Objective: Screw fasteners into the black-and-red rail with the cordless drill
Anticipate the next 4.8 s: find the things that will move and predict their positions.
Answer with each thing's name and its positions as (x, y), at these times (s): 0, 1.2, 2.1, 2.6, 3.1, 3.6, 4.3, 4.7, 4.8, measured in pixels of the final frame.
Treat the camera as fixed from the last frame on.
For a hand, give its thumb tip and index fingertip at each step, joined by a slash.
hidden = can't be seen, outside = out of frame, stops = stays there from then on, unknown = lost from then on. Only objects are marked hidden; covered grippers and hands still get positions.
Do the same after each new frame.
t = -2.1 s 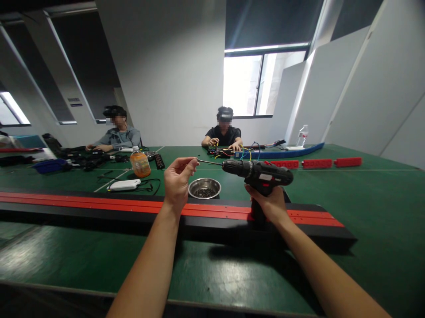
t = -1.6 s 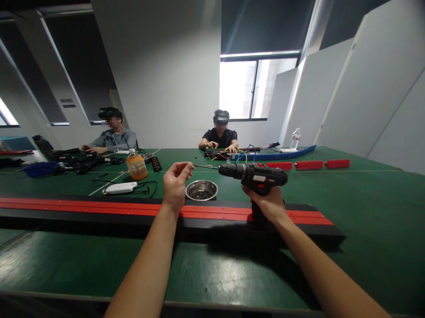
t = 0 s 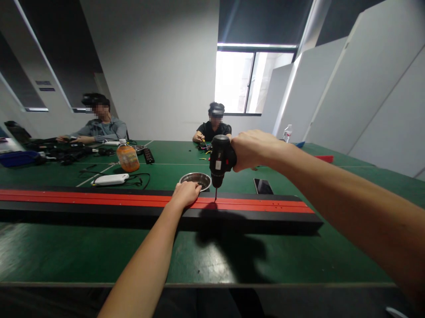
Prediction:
black cordless drill: (222, 157) (250, 149) (254, 169) stops
small dark screw: hidden hidden hidden hidden (188, 162) (192, 164) (191, 150) (196, 150) (196, 150)
left hand: (201, 186)/(198, 191) (203, 186)/(197, 192) (202, 190)/(199, 192) (200, 182)/(199, 183) (188, 162)/(184, 161) (190, 167)/(187, 164) (192, 149)/(184, 145) (198, 150)/(190, 146) (198, 150)/(191, 147)
right hand: (235, 168)/(229, 155) (249, 166)/(252, 158) (239, 178)/(243, 181) stops

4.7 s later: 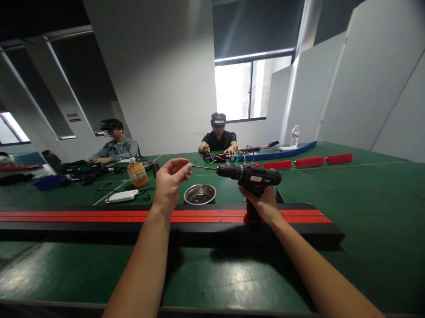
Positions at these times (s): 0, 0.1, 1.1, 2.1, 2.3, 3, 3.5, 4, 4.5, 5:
black cordless drill: (253, 178) (253, 179) (253, 179) (258, 177) (266, 176) (239, 169) (221, 167) (234, 169) (254, 172) (249, 178)
small dark screw: (192, 165) (192, 165) (193, 165) (203, 195) (217, 205) (218, 212) (217, 215) hidden hidden hidden
left hand: (193, 165)/(187, 162) (193, 166)/(187, 162) (193, 165)/(190, 164) (203, 198)/(203, 199) (205, 197)/(201, 203) (205, 197)/(201, 204) (205, 197)/(200, 205) (205, 198)/(202, 205) (205, 199)/(203, 202) (207, 203)/(205, 203)
right hand: (240, 190)/(243, 192) (240, 190)/(243, 192) (240, 190)/(243, 193) (251, 191)/(256, 186) (266, 192)/(271, 188) (250, 183)/(251, 174) (233, 179)/(228, 163) (242, 183)/(247, 171) (243, 187)/(249, 185) (236, 189)/(242, 192)

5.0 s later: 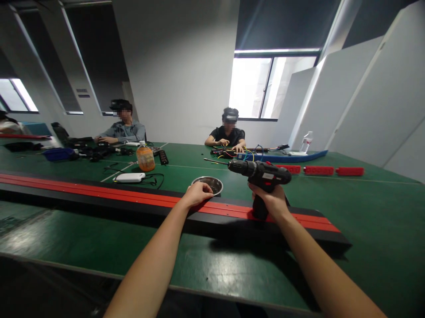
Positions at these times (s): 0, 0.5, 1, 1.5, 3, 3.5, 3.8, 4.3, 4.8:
black cordless drill: (264, 176) (268, 178) (268, 178) (267, 178) (268, 177) (267, 178) (267, 178) (282, 171) (272, 175)
small dark screw: hidden (210, 171) (204, 157) (207, 158) (209, 160) (209, 158) (205, 158) (223, 196) (229, 205)
left hand: (214, 196)/(212, 195) (212, 173)/(210, 173) (203, 160)/(199, 155) (208, 160)/(205, 156) (208, 160)/(205, 157) (209, 159)/(205, 157) (203, 157)/(201, 159) (212, 190)/(213, 192) (212, 190)/(212, 192)
right hand: (249, 185)/(253, 189) (251, 187)/(255, 193) (251, 187)/(255, 194) (251, 187)/(255, 194) (251, 187)/(255, 194) (251, 187)/(255, 194) (251, 187)/(255, 193) (276, 188)/(275, 178) (275, 190)/(276, 183)

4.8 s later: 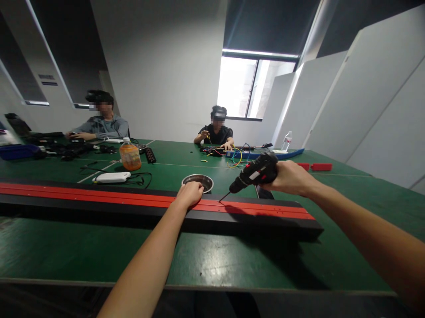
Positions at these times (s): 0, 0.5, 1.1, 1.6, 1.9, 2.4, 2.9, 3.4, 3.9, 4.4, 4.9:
black cordless drill: (260, 171) (242, 162) (229, 159) (250, 166) (263, 166) (259, 173) stops
left hand: (203, 187)/(203, 190) (205, 187)/(201, 193) (209, 188)/(202, 193) (208, 188)/(201, 194) (208, 188)/(201, 194) (208, 190)/(204, 193) (208, 190)/(201, 196) (207, 191)/(206, 193) (202, 154)/(197, 152) (206, 153)/(202, 152) (207, 153)/(202, 152)
right hand: (263, 185)/(263, 179) (252, 176)/(252, 167) (239, 173)/(238, 161) (254, 178)/(260, 172) (250, 176)/(254, 166) (243, 180)/(248, 181) (244, 181)/(247, 188) stops

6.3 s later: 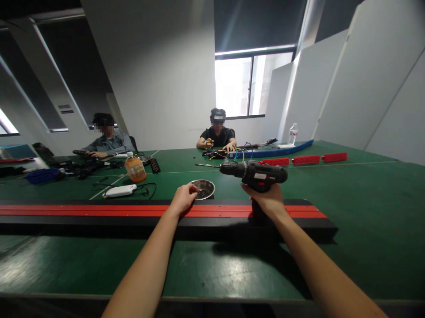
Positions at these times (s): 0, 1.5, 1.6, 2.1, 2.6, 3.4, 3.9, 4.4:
black cordless drill: (259, 176) (221, 169) (221, 169) (231, 168) (244, 165) (185, 180) (187, 183) (190, 182)
small dark screw: (196, 164) (217, 219) (217, 219) hidden hidden hidden hidden hidden
left hand: (199, 194)/(199, 192) (201, 194)/(201, 196) (201, 194)/(201, 196) (200, 194)/(201, 195) (213, 187)/(214, 181) (195, 180)/(197, 179) (192, 182)/(196, 182) (194, 182)/(202, 181)
right hand: (243, 186)/(247, 183) (229, 179)/(227, 162) (229, 180)/(227, 162) (240, 178)/(245, 167) (231, 171)/(234, 174) (238, 176)/(222, 176) (260, 170)/(226, 173) (259, 177)/(234, 181)

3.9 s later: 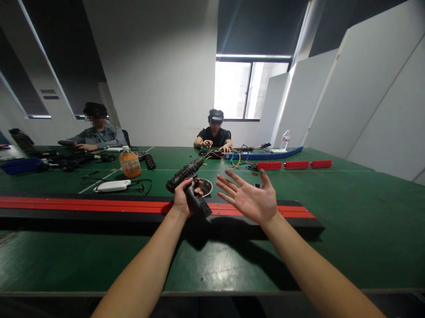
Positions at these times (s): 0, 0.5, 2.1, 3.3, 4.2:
left hand: (193, 179)/(197, 179) (196, 179)/(204, 178) stops
right hand: (262, 170)/(229, 171) (259, 177)/(235, 180) (257, 194)/(273, 185) unknown

